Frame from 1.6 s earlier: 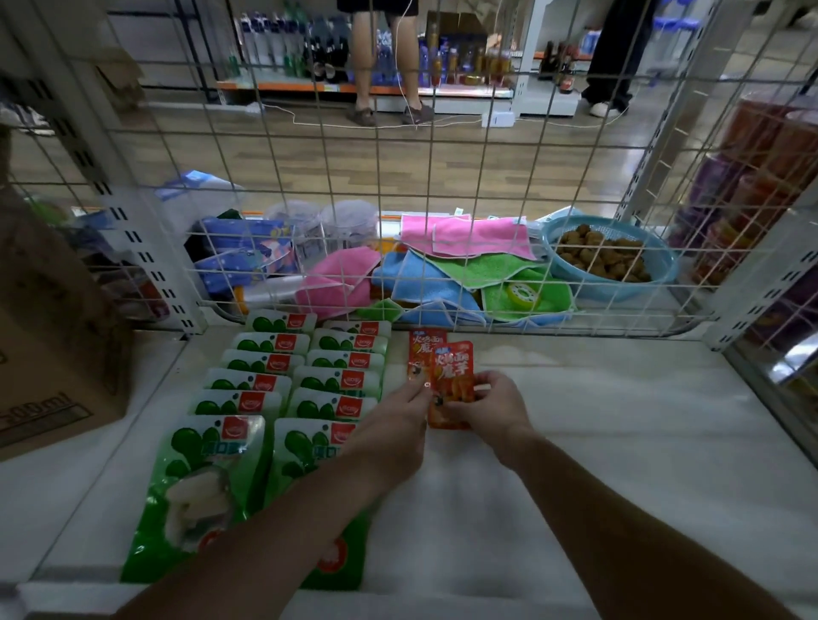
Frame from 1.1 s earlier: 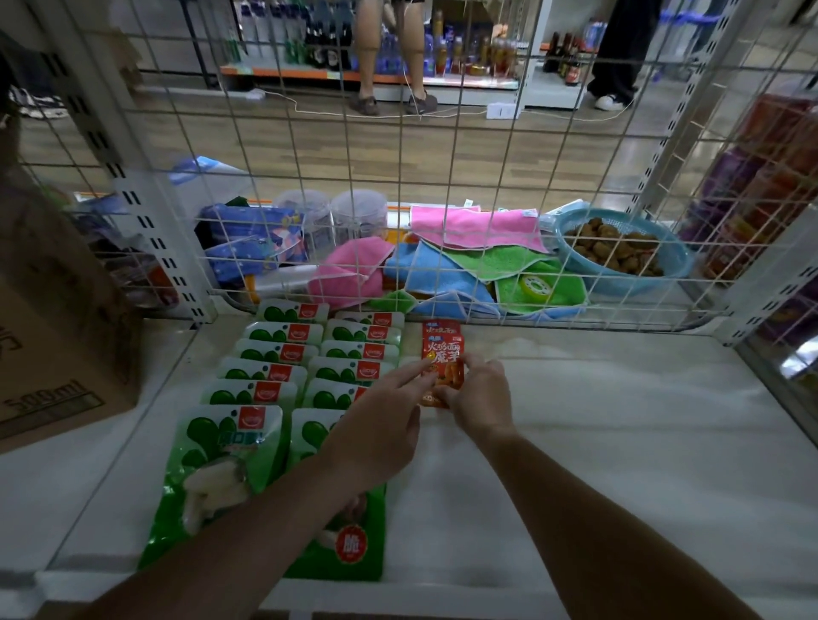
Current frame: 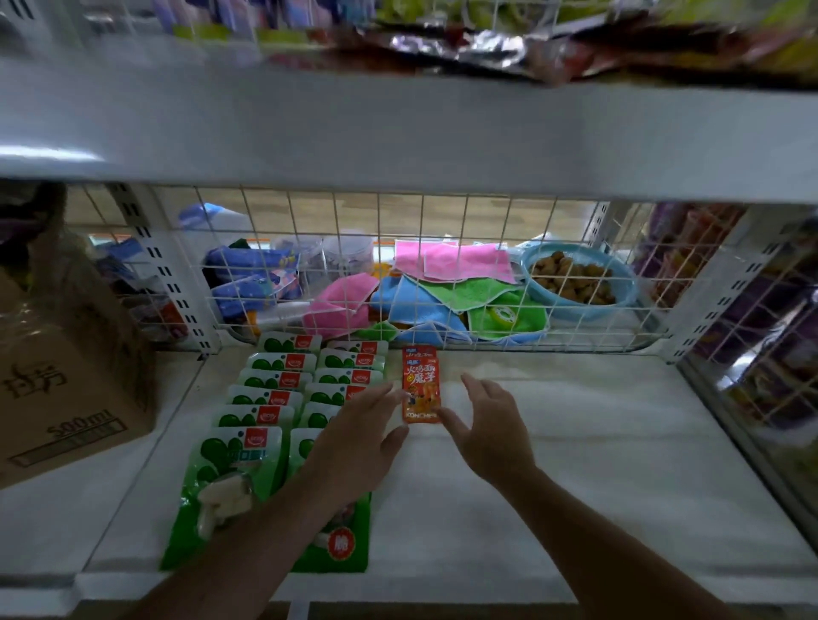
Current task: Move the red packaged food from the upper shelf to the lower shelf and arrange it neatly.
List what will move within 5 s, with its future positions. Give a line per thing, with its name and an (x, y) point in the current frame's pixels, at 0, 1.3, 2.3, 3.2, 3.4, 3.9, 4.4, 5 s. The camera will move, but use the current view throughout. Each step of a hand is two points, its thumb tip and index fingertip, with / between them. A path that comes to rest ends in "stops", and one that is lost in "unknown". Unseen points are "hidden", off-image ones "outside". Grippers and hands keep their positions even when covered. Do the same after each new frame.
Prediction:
red konjac snack packet: hidden hidden (505, 55) outside outside outside (408, 452) (392, 440)
red konjac snack packet: hidden hidden hidden outside outside hidden (570, 446) (479, 435)

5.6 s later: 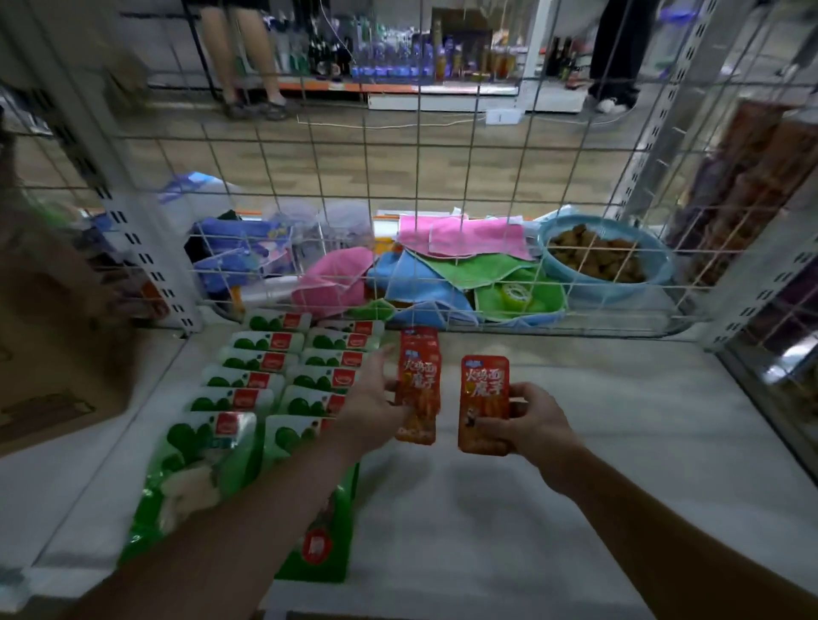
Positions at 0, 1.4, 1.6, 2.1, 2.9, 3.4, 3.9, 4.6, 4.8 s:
red konjac snack packet: (418, 396) (417, 388) (414, 364) (414, 364) hidden hidden hidden hidden hidden
red konjac snack packet: (484, 404) (451, 417) (419, 417) stops
left hand: (419, 405)/(399, 348) (404, 413)/(423, 357) (399, 397)/(403, 347) (345, 399)/(363, 356) (408, 396)/(392, 336) unknown
right hand: (475, 426)/(493, 394) (442, 437)/(461, 404) (409, 436)/(432, 404) (399, 431)/(428, 405) (433, 409)/(460, 344) unknown

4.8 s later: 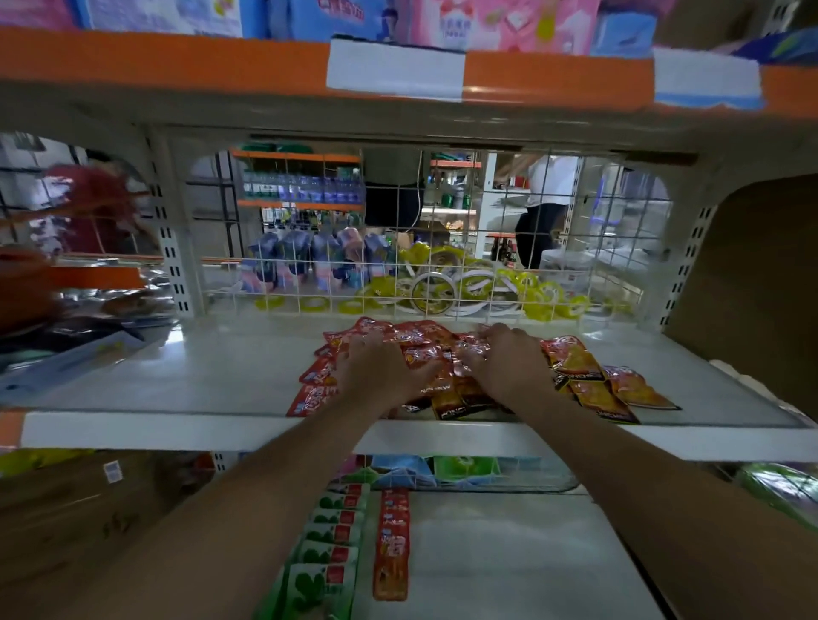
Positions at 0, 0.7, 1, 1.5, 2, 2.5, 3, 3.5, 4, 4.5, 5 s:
red konjac snack packet: hidden (424, 358) (420, 351) (411, 389) (360, 576) (365, 575) (386, 571) (390, 575) (393, 577) (388, 577) (390, 541)
red konjac snack packet: hidden (486, 328) (510, 349) (483, 396) (429, 560) (419, 574) (420, 552) (431, 564) (427, 563) (414, 583) (389, 592)
left hand: (440, 365)/(386, 364) (431, 373)/(413, 345) (435, 342)/(420, 337) (408, 412)/(398, 377) (358, 606)/(354, 555) (364, 594)/(355, 547) (383, 581)/(366, 549) (386, 580)/(387, 551) (387, 579)/(391, 552) (386, 574)/(388, 560) (366, 583)/(373, 567)
right hand: (462, 348)/(490, 338) (470, 346)/(483, 322) (489, 355)/(501, 338) (473, 440)/(482, 403) (429, 599)/(430, 549) (416, 600)/(426, 565) (414, 576)/(425, 554) (428, 578)/(438, 557) (424, 577)/(435, 556) (410, 596)/(423, 576) (382, 615)/(398, 586)

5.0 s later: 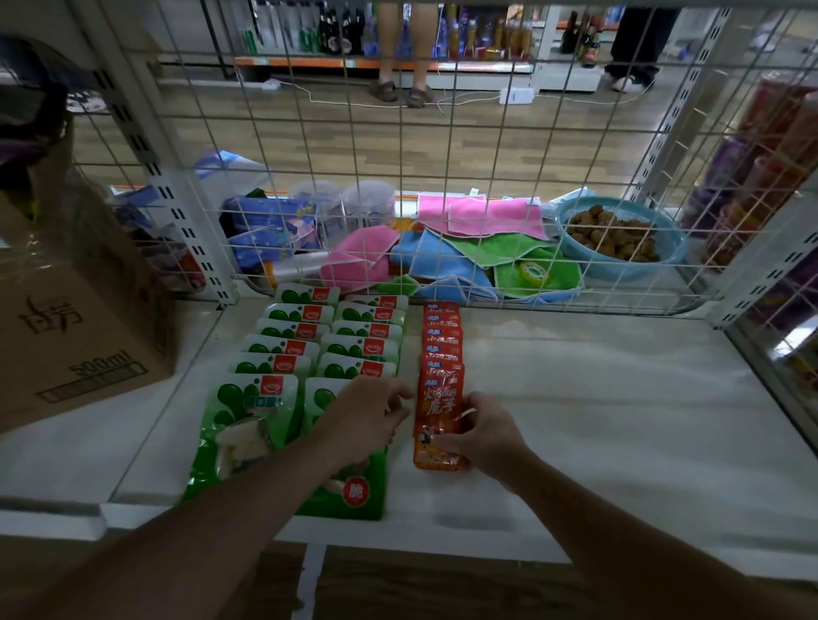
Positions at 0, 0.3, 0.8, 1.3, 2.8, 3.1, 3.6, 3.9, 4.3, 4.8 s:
left hand: (409, 404)/(417, 387) (412, 401)/(417, 384) (421, 402)/(425, 386) (434, 401)/(421, 345) unknown
right hand: (431, 440)/(450, 410) (428, 442)/(450, 409) (431, 439)/(456, 408) (456, 418)/(476, 354) unknown

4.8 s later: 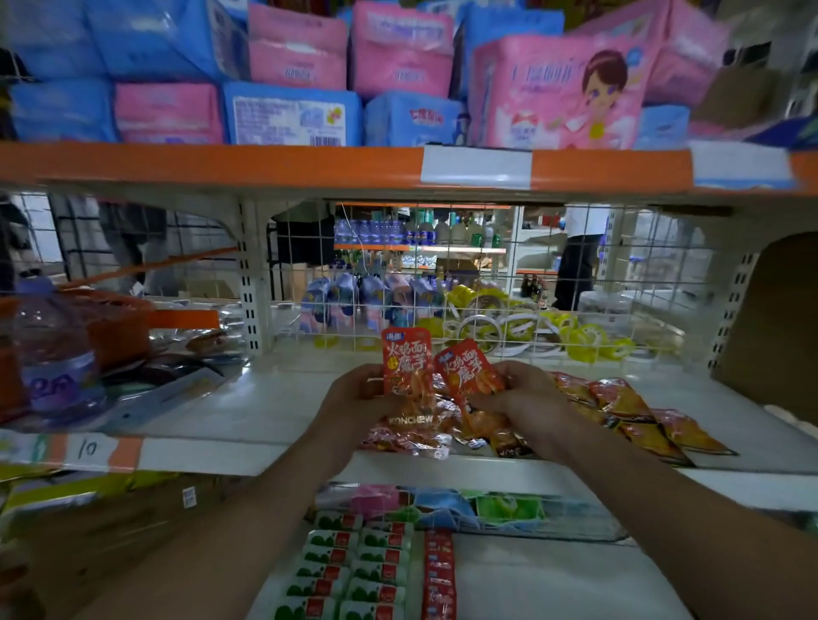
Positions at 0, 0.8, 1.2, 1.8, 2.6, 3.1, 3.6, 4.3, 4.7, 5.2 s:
red konjac snack packet: (409, 377) (454, 522) (447, 592) outside outside outside outside (438, 619) hidden hidden
red konjac snack packet: (477, 387) (544, 559) outside outside outside outside outside outside stops
left hand: (407, 406)/(404, 378) (452, 577)/(445, 516) outside/(442, 572) outside/(414, 613) outside/(430, 603) outside/(437, 617) outside/(432, 611) outside outside outside/(425, 592)
right hand: (466, 406)/(473, 377) (536, 589)/(534, 526) outside/(518, 588) outside outside outside outside outside outside outside/(473, 595)

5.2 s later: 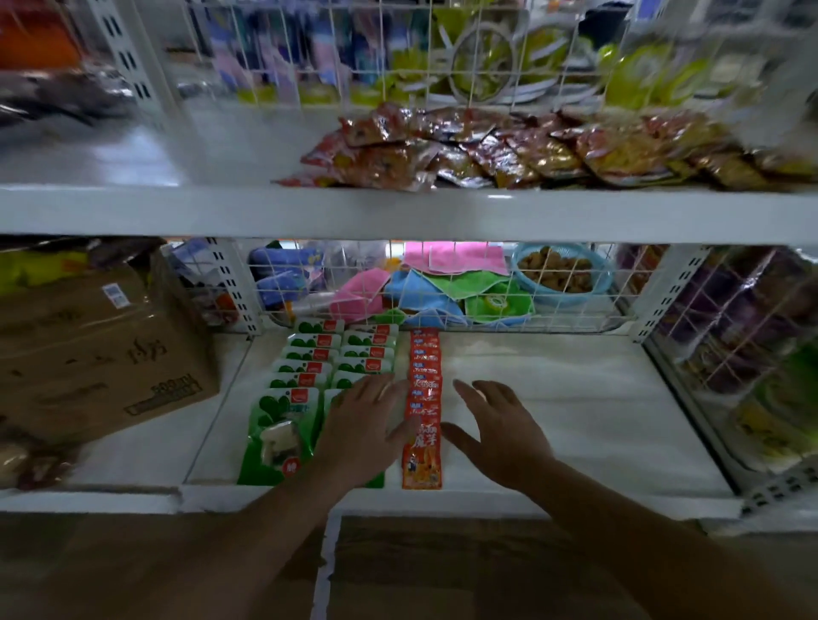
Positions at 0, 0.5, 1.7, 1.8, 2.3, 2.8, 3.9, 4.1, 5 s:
red konjac snack packet: hidden hidden hidden hidden (313, 158) (292, 129) (456, 341) (447, 377) (444, 372)
red konjac snack packet: hidden hidden hidden hidden (378, 100) (395, 77) (537, 339) (515, 369) (483, 363)
left hand: (419, 411)/(406, 374) (417, 367)/(399, 316) (337, 144)/(304, 168) (335, 135)/(287, 157) (335, 165)/(272, 149) (323, 159)/(273, 115) (455, 375)/(456, 342) (449, 405)/(448, 370) (446, 382)/(438, 366)
right hand: (439, 423)/(459, 375) (438, 375)/(461, 321) (405, 105)/(436, 91) (397, 99)/(430, 101) (355, 97)/(403, 106) (404, 121)/(404, 97) (523, 393)/(522, 351) (503, 410)/(507, 379) (475, 384)/(483, 369)

